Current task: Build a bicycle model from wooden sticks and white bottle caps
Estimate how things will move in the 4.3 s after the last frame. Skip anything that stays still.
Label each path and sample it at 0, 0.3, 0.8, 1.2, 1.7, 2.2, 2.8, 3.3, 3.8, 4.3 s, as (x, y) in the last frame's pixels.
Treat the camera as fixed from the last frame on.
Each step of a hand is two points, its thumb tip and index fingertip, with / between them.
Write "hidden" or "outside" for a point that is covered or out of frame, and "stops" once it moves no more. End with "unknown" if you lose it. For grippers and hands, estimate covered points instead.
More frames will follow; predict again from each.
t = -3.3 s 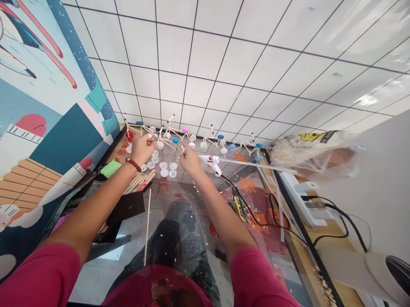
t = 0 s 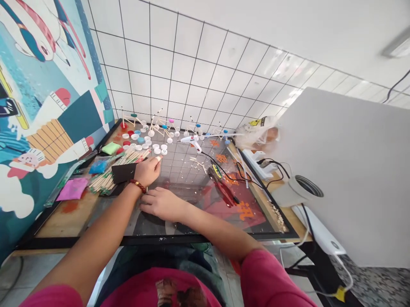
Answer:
left hand: (159, 163)/(162, 158) (161, 167)/(162, 165) (162, 167)/(162, 168) (162, 167)/(162, 168) (165, 165)/(166, 166) (185, 171)/(184, 172) (189, 178)/(186, 180) (185, 174)/(183, 173) (185, 174)/(182, 173) (183, 170)/(181, 171)
right hand: (146, 209)/(143, 208) (152, 205)/(148, 203) (222, 190)/(225, 182) (228, 200)/(229, 192) (202, 163)/(200, 165) (186, 170)/(187, 173) (186, 172)/(186, 173) (207, 170)/(207, 172) (183, 172)/(184, 173) (183, 173)/(182, 173)

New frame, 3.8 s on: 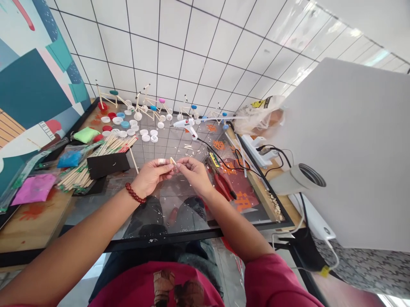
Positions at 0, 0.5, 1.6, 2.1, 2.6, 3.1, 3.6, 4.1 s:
short wooden stick piece: (173, 161) (171, 164) (169, 164) (168, 162) (173, 170) (172, 172) (166, 163) (165, 160)
short wooden stick piece: (177, 165) (174, 165) (173, 165) (171, 163) (174, 171) (174, 173) (193, 153) hidden
left hand: (177, 167)/(173, 165) (174, 163)/(171, 163) (179, 166)/(176, 166) (174, 164)/(174, 162) (180, 172)/(177, 173) (180, 173)/(178, 174) (173, 160)/(172, 162) (169, 157)/(168, 159)
right hand: (175, 165)/(175, 166) (175, 166)/(173, 165) (176, 171)/(173, 174) (188, 162)/(187, 156) (172, 178)/(169, 164) (171, 181)/(167, 166) (194, 156)/(189, 152) (196, 144)/(192, 144)

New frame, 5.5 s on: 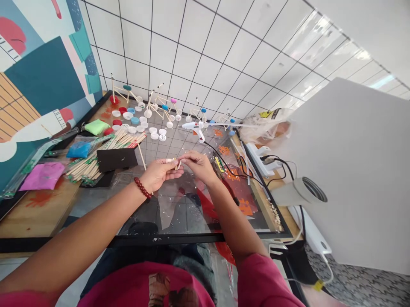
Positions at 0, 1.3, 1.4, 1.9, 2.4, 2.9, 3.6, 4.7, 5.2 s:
short wooden stick piece: (179, 164) (168, 158) (169, 158) (172, 157) (172, 160) (176, 166) (178, 164) (175, 164) (177, 169)
left hand: (178, 162)/(181, 163) (171, 156)/(173, 157) (173, 155)/(173, 157) (180, 157)/(173, 158) (177, 155)/(176, 157) (185, 166)/(180, 166) (183, 164)/(178, 165) (183, 164)/(178, 160) (184, 165)/(180, 163)
right hand: (181, 159)/(178, 160) (182, 162)/(183, 155) (182, 162)/(183, 155) (205, 156)/(199, 152) (193, 160)/(187, 153) (174, 173)/(172, 160) (176, 171)/(174, 157) (184, 160)/(187, 158) (185, 158)/(188, 156)

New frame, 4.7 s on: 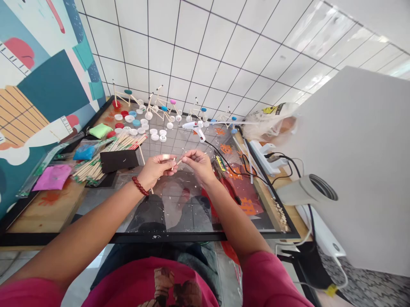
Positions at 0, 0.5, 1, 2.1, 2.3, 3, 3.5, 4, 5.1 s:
long wooden stick: (143, 160) (143, 160) (143, 160) (143, 160) (143, 160) (143, 160) (143, 160) (143, 160) (152, 156)
short wooden stick piece: (174, 164) (175, 169) (168, 159) (166, 154) (169, 154) (176, 160) (177, 164) (167, 162) (168, 156)
short wooden stick piece: (179, 161) (181, 160) (174, 165) (174, 162) (175, 163) (179, 172) stops
left hand: (181, 163)/(177, 160) (182, 165)/(179, 163) (172, 154)/(169, 154) (173, 160)/(166, 153) (173, 160)/(166, 152) (178, 167)/(173, 158) (178, 170)/(176, 160) (164, 164)/(169, 159) (146, 154)/(142, 152)
right hand: (181, 159)/(185, 158) (183, 158)/(187, 156) (178, 166)/(178, 166) (176, 165)/(174, 165) (181, 159)/(179, 155) (187, 157)/(185, 157) (185, 163)/(181, 164) (185, 165)/(182, 164) (203, 166)/(205, 164)

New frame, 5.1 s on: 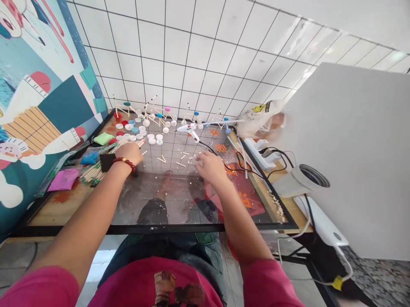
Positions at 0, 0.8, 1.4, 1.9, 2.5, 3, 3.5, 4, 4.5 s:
long wooden stick: (143, 153) (144, 176) (133, 173) (130, 171) (133, 174) (133, 175) (133, 172) (131, 171) (134, 162)
red-handled pliers: (211, 175) (195, 172) (182, 170) (161, 153) (167, 149) (164, 151) (169, 142) (169, 143) (171, 138)
left hand: (144, 157)/(140, 155) (165, 160)/(163, 162) (157, 157)/(155, 157) (145, 151)/(148, 150) (159, 155)/(158, 157) (162, 156)/(158, 161) (161, 155)/(162, 154) (161, 156)/(160, 160) (160, 155)/(159, 158)
right hand: (195, 164)/(197, 163) (198, 181)/(196, 182) (186, 179)/(184, 179) (164, 163)/(163, 161) (160, 146)/(164, 151) (156, 149)/(160, 153) (157, 147)/(163, 150) stops

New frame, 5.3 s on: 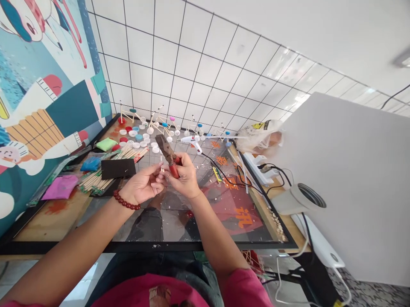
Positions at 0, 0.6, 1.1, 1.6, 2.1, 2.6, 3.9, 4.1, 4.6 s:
long wooden stick: (161, 166) (180, 159) (194, 164) (185, 155) (191, 168) (175, 142) (190, 158) (191, 155) (191, 154)
red-handled pliers: (168, 155) (187, 160) (206, 156) (218, 160) (222, 160) (218, 160) (195, 165) stops
left hand: (164, 162)/(162, 166) (179, 179)/(175, 188) (177, 183)/(175, 187) (173, 175)/(170, 176) (175, 182)/(170, 185) (167, 166)/(165, 167) (178, 183)/(179, 181) (180, 183)/(177, 181) (180, 179)/(180, 182)
right hand: (161, 172)/(161, 171) (178, 171)/(177, 171) (196, 162)/(198, 165) (208, 156)/(207, 160) (212, 156)/(211, 162) (205, 159)/(205, 157) (182, 170)/(184, 173) stops

